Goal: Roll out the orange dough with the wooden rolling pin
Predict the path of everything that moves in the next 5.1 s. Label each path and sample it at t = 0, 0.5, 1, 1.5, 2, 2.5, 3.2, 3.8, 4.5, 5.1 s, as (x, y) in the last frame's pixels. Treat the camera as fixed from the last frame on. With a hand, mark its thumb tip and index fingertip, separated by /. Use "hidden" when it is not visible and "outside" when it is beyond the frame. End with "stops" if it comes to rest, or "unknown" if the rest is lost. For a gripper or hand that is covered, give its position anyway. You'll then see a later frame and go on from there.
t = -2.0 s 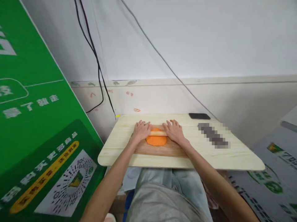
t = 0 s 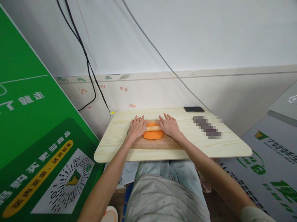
wooden rolling pin: (153, 128) (152, 124) (152, 125) (152, 129) (152, 129) (152, 125) (153, 130) (152, 137) (152, 129) (151, 133)
left hand: (144, 122)/(144, 117) (142, 113)/(142, 114) (144, 117)/(143, 117) (145, 119)/(145, 120) (144, 120)/(144, 118) (144, 120)/(145, 119) (147, 123)/(145, 120) (146, 137)/(144, 127) (146, 122)/(144, 118) (148, 123)/(147, 120)
right hand: (160, 121)/(159, 116) (159, 112)/(160, 115) (160, 116)/(161, 117) (160, 122)/(161, 118) (160, 121)/(160, 119) (155, 115)/(155, 116) (159, 124)/(160, 119) (159, 136)/(161, 125) (157, 122)/(159, 117) (156, 131)/(159, 125)

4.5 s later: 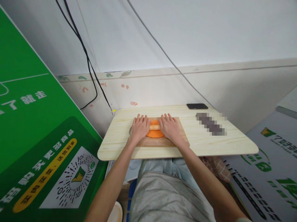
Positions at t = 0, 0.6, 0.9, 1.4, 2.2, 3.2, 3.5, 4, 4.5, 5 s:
left hand: (148, 120)/(146, 115) (150, 121)/(149, 118) (151, 120)/(149, 116) (152, 125)/(152, 120) (153, 134)/(153, 125) (152, 136)/(153, 127) (149, 135)/(153, 127) (149, 135)/(153, 127) (151, 135)/(153, 128) (152, 134)/(153, 128)
right hand: (160, 120)/(162, 115) (159, 129)/(162, 123) (159, 120)/(160, 119) (160, 124)/(161, 120) (161, 127)/(160, 122) (157, 134)/(158, 126) (156, 135)/(158, 126) (156, 135)/(158, 126) (157, 134)/(158, 125) (161, 135)/(158, 125)

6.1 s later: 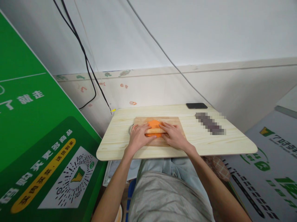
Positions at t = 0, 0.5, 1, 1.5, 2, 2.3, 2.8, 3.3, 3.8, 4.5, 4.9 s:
wooden rolling pin: (155, 131) (155, 131) (155, 131) (154, 132) (154, 136) (154, 133) (154, 125) (154, 125) (154, 124) (154, 124) (154, 115)
left hand: (156, 136)/(152, 128) (157, 135)/(152, 128) (152, 133)/(151, 124) (146, 132)/(151, 129) (146, 136)/(151, 132) (146, 132)/(151, 128) (148, 118)/(148, 115) (148, 119)/(148, 121) (147, 117)/(147, 120) (141, 113)/(143, 118) (138, 111)/(139, 108)
right hand: (163, 133)/(157, 126) (163, 134)/(158, 126) (163, 135)/(158, 126) (163, 134)/(158, 128) (163, 137)/(157, 133) (163, 133)/(157, 128) (159, 118)/(157, 112) (159, 117)/(159, 121) (159, 117)/(159, 119) (157, 125)/(157, 124) (160, 117)/(160, 116)

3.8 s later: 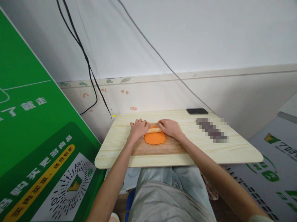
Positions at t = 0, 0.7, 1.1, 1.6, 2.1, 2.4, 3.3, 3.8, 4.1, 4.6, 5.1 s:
wooden rolling pin: (154, 130) (153, 130) (154, 121) (155, 120) (154, 120) (155, 121) (154, 121) (154, 120) (154, 121) (154, 121) (157, 121)
left hand: (147, 123)/(147, 126) (141, 118)/(143, 124) (138, 117)/(139, 114) (155, 136)/(157, 132) (153, 144)/(157, 139) (153, 144)/(157, 139) (153, 143)/(157, 140) (154, 142)/(158, 136) (156, 143)/(159, 135) (157, 142)/(159, 129) (159, 144)/(159, 133)
right hand: (159, 123)/(159, 125) (157, 131)/(157, 130) (160, 123)/(160, 122) (160, 122)/(160, 122) (160, 123)/(160, 122) (160, 123)/(160, 122) (160, 123)/(160, 122) (159, 123)/(160, 122) (159, 124)/(160, 122) (160, 124)/(160, 122) (163, 123)/(164, 124)

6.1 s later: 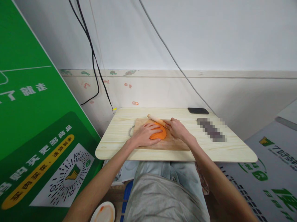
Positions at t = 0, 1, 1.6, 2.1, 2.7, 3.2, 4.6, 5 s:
left hand: (160, 139)/(163, 131) (161, 140)/(162, 132) (156, 131)/(154, 117) (157, 126)/(159, 121) (160, 132)/(164, 129) (160, 133)/(163, 131) stops
right hand: (166, 123)/(163, 123) (165, 125)/(165, 126) (168, 124)/(166, 121) (168, 123)/(167, 122) (169, 126)/(165, 120) (168, 126)/(162, 121) (166, 128)/(163, 123) (163, 129)/(160, 124)

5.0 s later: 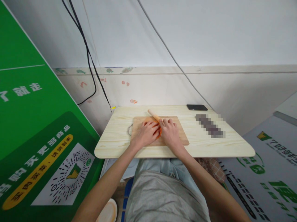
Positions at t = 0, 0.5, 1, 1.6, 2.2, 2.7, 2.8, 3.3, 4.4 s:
left hand: (159, 130)/(161, 129) (155, 128)/(157, 128) (159, 132)/(157, 127) (159, 134)/(160, 127) (161, 133)/(161, 129) (160, 132)/(161, 131) (160, 131)/(161, 131) (163, 134)/(156, 125) (157, 130)/(159, 129)
right hand: (162, 127)/(159, 121) (161, 126)/(157, 124) (166, 125)/(160, 121) (167, 122)/(163, 119) (164, 124)/(161, 120) (162, 125)/(157, 122) (162, 126)/(156, 124) (164, 124)/(158, 121) (164, 124)/(159, 122)

